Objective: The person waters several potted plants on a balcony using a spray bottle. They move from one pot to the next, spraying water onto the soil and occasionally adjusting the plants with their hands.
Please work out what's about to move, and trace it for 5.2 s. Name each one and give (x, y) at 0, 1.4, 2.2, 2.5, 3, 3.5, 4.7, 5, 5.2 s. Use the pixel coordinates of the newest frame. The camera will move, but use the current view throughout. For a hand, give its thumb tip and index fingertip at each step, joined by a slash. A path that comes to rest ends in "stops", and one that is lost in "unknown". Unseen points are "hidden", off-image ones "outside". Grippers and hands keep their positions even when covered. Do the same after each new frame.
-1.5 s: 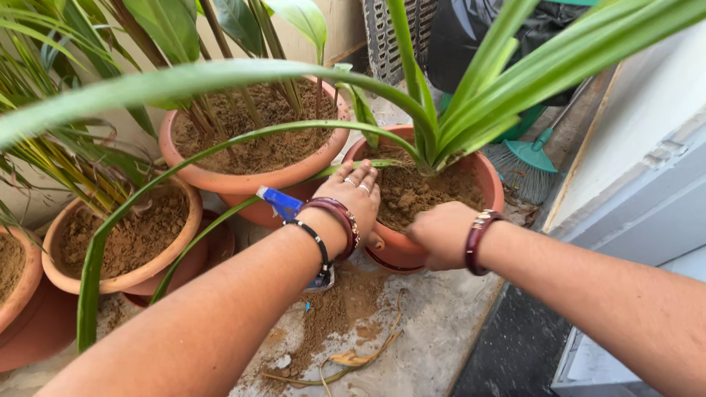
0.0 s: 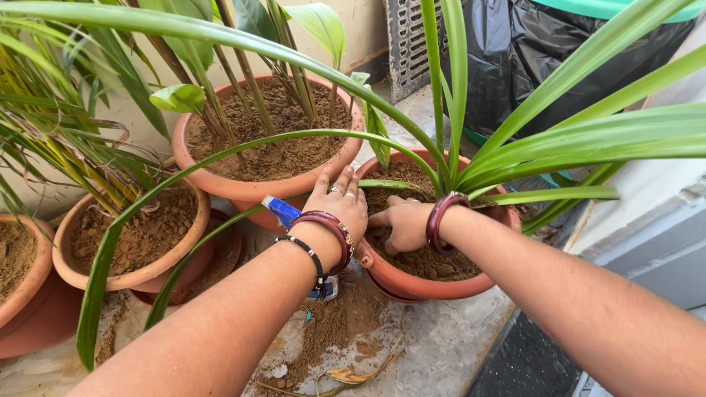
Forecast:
left hand: (361, 248)/(358, 186) (368, 256)/(355, 192) (361, 254)/(355, 217) (354, 241)/(354, 220) (364, 254)/(351, 197) (359, 252)/(352, 202) (364, 266)/(356, 216) (370, 268)/(357, 204) (369, 271)/(355, 209)
right hand: (397, 248)/(365, 226) (436, 236)/(420, 220) (406, 246)/(378, 234) (434, 257)/(417, 234) (431, 266)/(410, 259) (403, 259)/(379, 231) (438, 274)/(427, 276) (460, 262)/(456, 257) (476, 243)/(448, 227)

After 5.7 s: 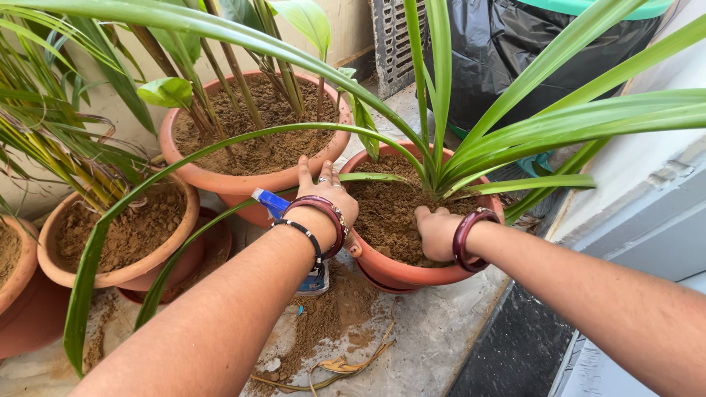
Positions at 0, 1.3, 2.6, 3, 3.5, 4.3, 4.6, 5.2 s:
left hand: (356, 262)/(341, 201) (349, 259)/(342, 208) (352, 237)/(367, 173) (348, 259)/(367, 169) (347, 249)/(366, 174) (344, 259)/(358, 176) (349, 226)/(362, 172) (344, 245)/(358, 174)
right hand: (439, 241)/(427, 223) (362, 221)/(358, 199) (420, 256)/(398, 249) (444, 229)/(454, 215) (443, 234)/(454, 214) (368, 231)/(358, 204) (399, 260)/(379, 257) (387, 254)/(364, 234)

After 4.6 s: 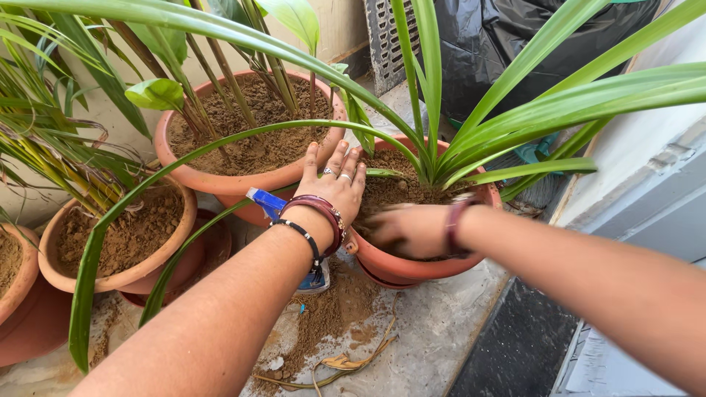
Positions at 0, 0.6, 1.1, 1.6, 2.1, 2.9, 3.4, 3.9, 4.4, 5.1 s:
left hand: (350, 218)/(360, 164) (346, 237)/(356, 166) (344, 242)/(353, 166) (345, 247)/(354, 168) (345, 250)/(353, 169) (346, 257)/(350, 171) (344, 251)/(352, 171) (347, 226)/(352, 165) (344, 237)/(336, 180) (346, 195)/(338, 176)
right hand: (402, 250)/(381, 247) (389, 244)/(366, 225) (461, 226)/(437, 219) (409, 250)/(393, 245) (395, 227)/(382, 199) (457, 227)/(444, 236) (422, 250)/(375, 235) (464, 215)/(436, 206) (363, 197)/(359, 165) (395, 242)/(370, 241)

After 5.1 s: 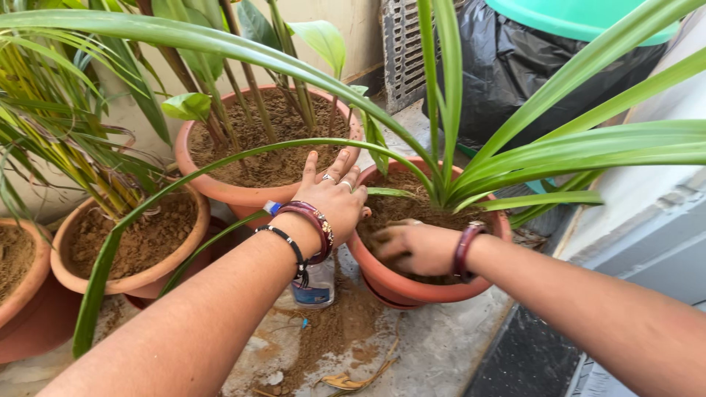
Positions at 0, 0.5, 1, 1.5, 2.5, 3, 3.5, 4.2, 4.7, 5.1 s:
left hand: (365, 213)/(357, 194) (373, 222)/(365, 200) (374, 223)/(368, 200) (375, 225)/(369, 202) (354, 220)/(360, 210) (357, 218)/(360, 208) (378, 228)/(378, 215) (359, 233)/(352, 206) (303, 243)/(322, 223) (302, 233)/(316, 227)
right hand: (408, 263)/(382, 260) (442, 257)/(424, 239) (433, 264)/(414, 266) (467, 241)/(458, 226) (458, 269)/(414, 275) (429, 264)/(411, 258) (464, 240)/(457, 224) (408, 234)/(388, 209) (415, 263)/(400, 239) (455, 270)/(426, 269)

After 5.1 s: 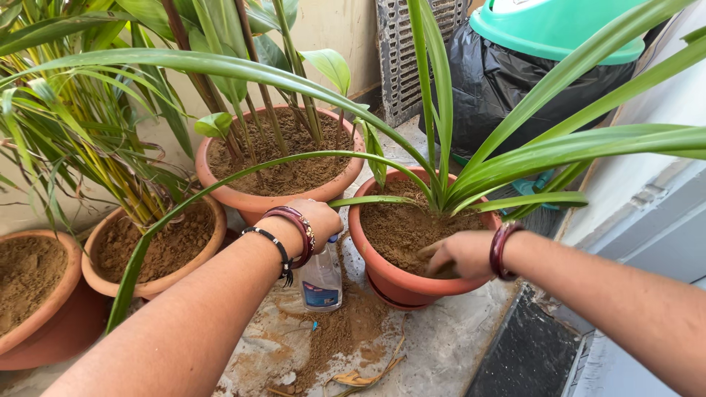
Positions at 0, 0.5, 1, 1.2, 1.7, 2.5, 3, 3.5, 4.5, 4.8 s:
clear spray bottle with blue nozzle: (320, 272) (319, 275) (326, 268) (324, 263) (344, 272) (518, 323) (538, 333) (532, 322) (517, 323) (525, 341)
left hand: (311, 245)/(324, 240) (319, 247)/(337, 238) (332, 233)/(339, 215) (331, 231)/(342, 210) (351, 219)/(362, 195) (460, 186)/(458, 182) (392, 229)/(398, 224) (380, 244)/(386, 238) (373, 241)/(380, 231) (373, 242)/(379, 234)
right hand: (453, 275)/(426, 276) (406, 238)/(398, 222) (394, 233)/(388, 202) (389, 236)/(383, 231) (339, 276)/(324, 227) (447, 252)/(448, 248) (469, 254)/(475, 255) (466, 256)/(470, 248) (462, 227)/(461, 242) (454, 245)/(464, 247)

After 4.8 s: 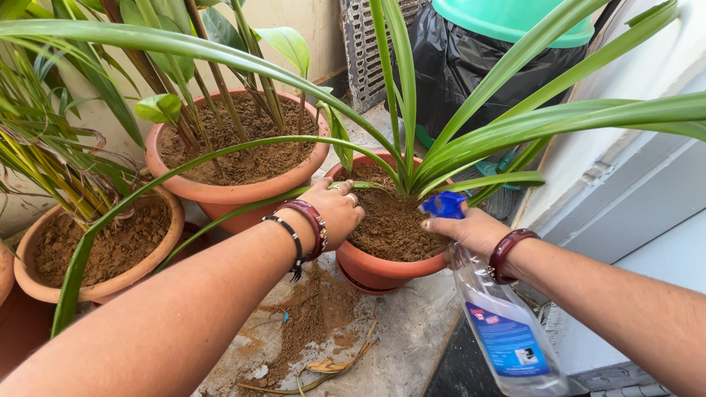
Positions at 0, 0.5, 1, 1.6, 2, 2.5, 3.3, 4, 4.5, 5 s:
clear spray bottle with blue nozzle: (496, 312) (493, 298) (495, 286) (502, 287) (492, 283) (512, 290) (508, 289) (490, 282) (487, 284) (486, 273)
left hand: (343, 224)/(350, 216) (345, 226)/(352, 218) (347, 226)/(354, 219) (346, 217)/(358, 203) (345, 217)/(355, 205) (339, 218)/(350, 206) (340, 217)/(346, 209) (336, 220)/(342, 211) (333, 210)/(347, 196) (323, 213)/(333, 202)
right hand: (426, 222)/(436, 223) (420, 228)/(429, 217) (419, 227)/(427, 219) (426, 227)/(433, 216) (420, 224)/(430, 224) (433, 223)/(447, 222) (431, 222)/(443, 217) (417, 216)/(431, 204) (414, 222)/(422, 206) (409, 204)/(416, 195)

